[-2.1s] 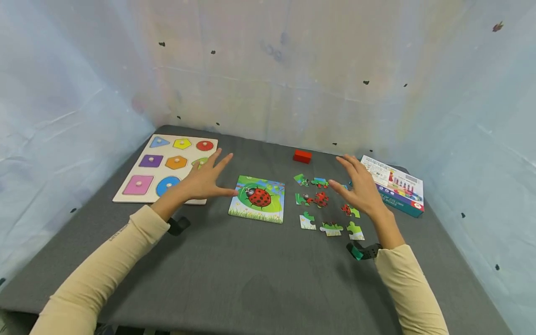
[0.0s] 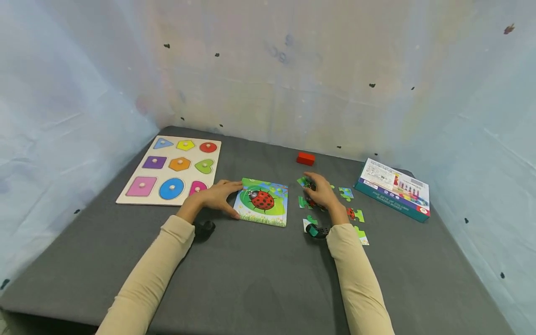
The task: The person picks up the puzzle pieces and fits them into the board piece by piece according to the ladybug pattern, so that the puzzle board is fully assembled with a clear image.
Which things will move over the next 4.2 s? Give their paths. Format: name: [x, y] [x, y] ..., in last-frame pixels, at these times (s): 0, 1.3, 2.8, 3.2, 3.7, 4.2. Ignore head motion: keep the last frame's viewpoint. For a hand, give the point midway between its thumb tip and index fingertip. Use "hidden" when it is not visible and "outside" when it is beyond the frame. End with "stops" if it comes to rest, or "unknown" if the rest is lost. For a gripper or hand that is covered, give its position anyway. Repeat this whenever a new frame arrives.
green corner puzzle piece: [304, 181] [305, 185] [249, 185] stops
right hand: [302, 181] [304, 187] [249, 189] [246, 189] [245, 189] [258, 185]

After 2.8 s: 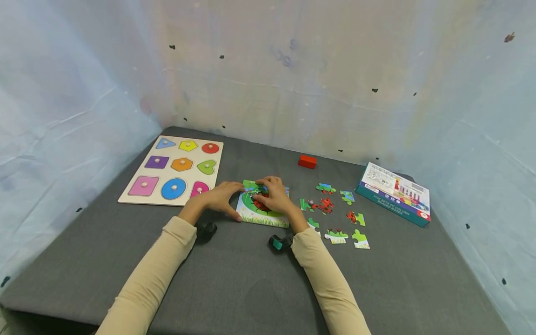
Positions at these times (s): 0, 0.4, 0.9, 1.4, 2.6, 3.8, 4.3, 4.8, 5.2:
blue and green edge puzzle piece: [326, 188] [326, 188] [326, 188] [326, 188] [326, 188] [289, 184] [266, 188] stops
left hand: [240, 204] [243, 201] [248, 202] stops
right hand: [251, 190] [247, 191] [247, 190] [260, 187] [328, 189] [292, 186] [271, 190] [266, 192] [264, 193]

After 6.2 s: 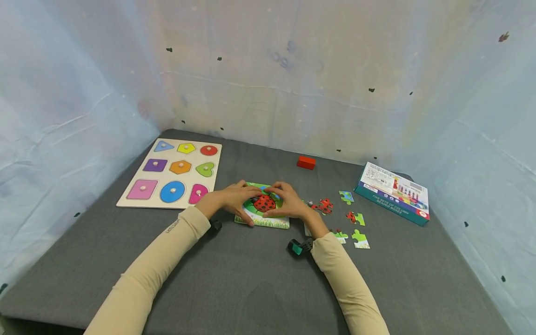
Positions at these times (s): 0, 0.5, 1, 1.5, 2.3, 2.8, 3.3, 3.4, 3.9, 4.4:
blue and green corner puzzle piece: [346, 197] [346, 197] [346, 197] [346, 195] [345, 198] [338, 196] [302, 192] [295, 194] [279, 195] [280, 195]
left hand: [256, 209] [257, 209] [257, 209] [257, 208] [257, 209] [258, 208] [261, 208] [262, 209] [262, 206] [266, 206]
right hand: [261, 203] [268, 198] [308, 190] [342, 192] [346, 197] [338, 195] [302, 192] [295, 193] [278, 197] [276, 197]

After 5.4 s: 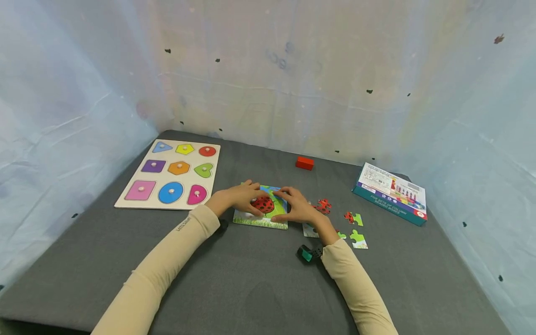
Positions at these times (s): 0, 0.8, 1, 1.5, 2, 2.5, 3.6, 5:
green puzzle piece with ladybug head: [304, 206] [304, 206] [304, 206] [304, 206] [304, 206] [304, 206] [293, 201] [247, 201]
left hand: [263, 208] [249, 208] [246, 207] [246, 207] [245, 207] [245, 208] [244, 208] [242, 202]
right hand: [270, 206] [270, 207] [270, 207] [271, 206] [293, 192] [308, 203] [293, 205] [246, 205]

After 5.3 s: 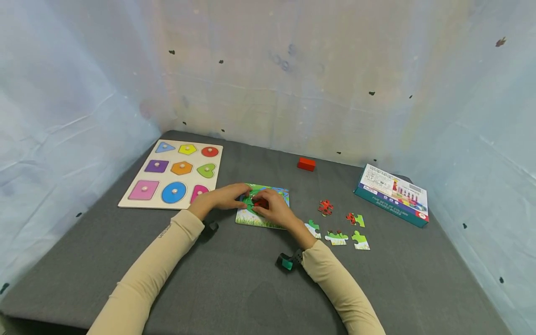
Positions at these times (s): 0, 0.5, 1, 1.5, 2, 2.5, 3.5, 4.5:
red spotted ladybug body puzzle piece: [326, 207] [326, 207] [326, 207] [326, 207] [326, 207] [326, 207] [326, 206] [306, 200]
right hand: [249, 205] [249, 206] [249, 209] [249, 210] [251, 209] [291, 203] [323, 208] [301, 203]

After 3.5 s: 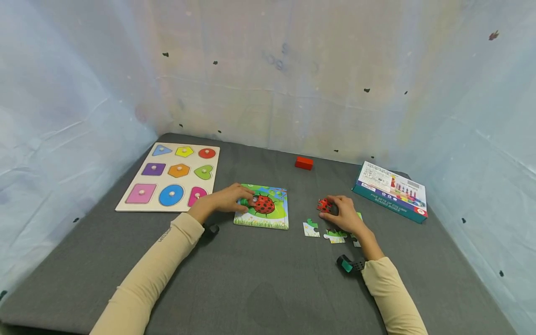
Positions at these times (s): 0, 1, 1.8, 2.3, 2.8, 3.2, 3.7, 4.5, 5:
red spotted ladybug body puzzle piece: [324, 205] [303, 199] [263, 204] stops
right hand: [321, 207] [299, 202] [261, 208] stops

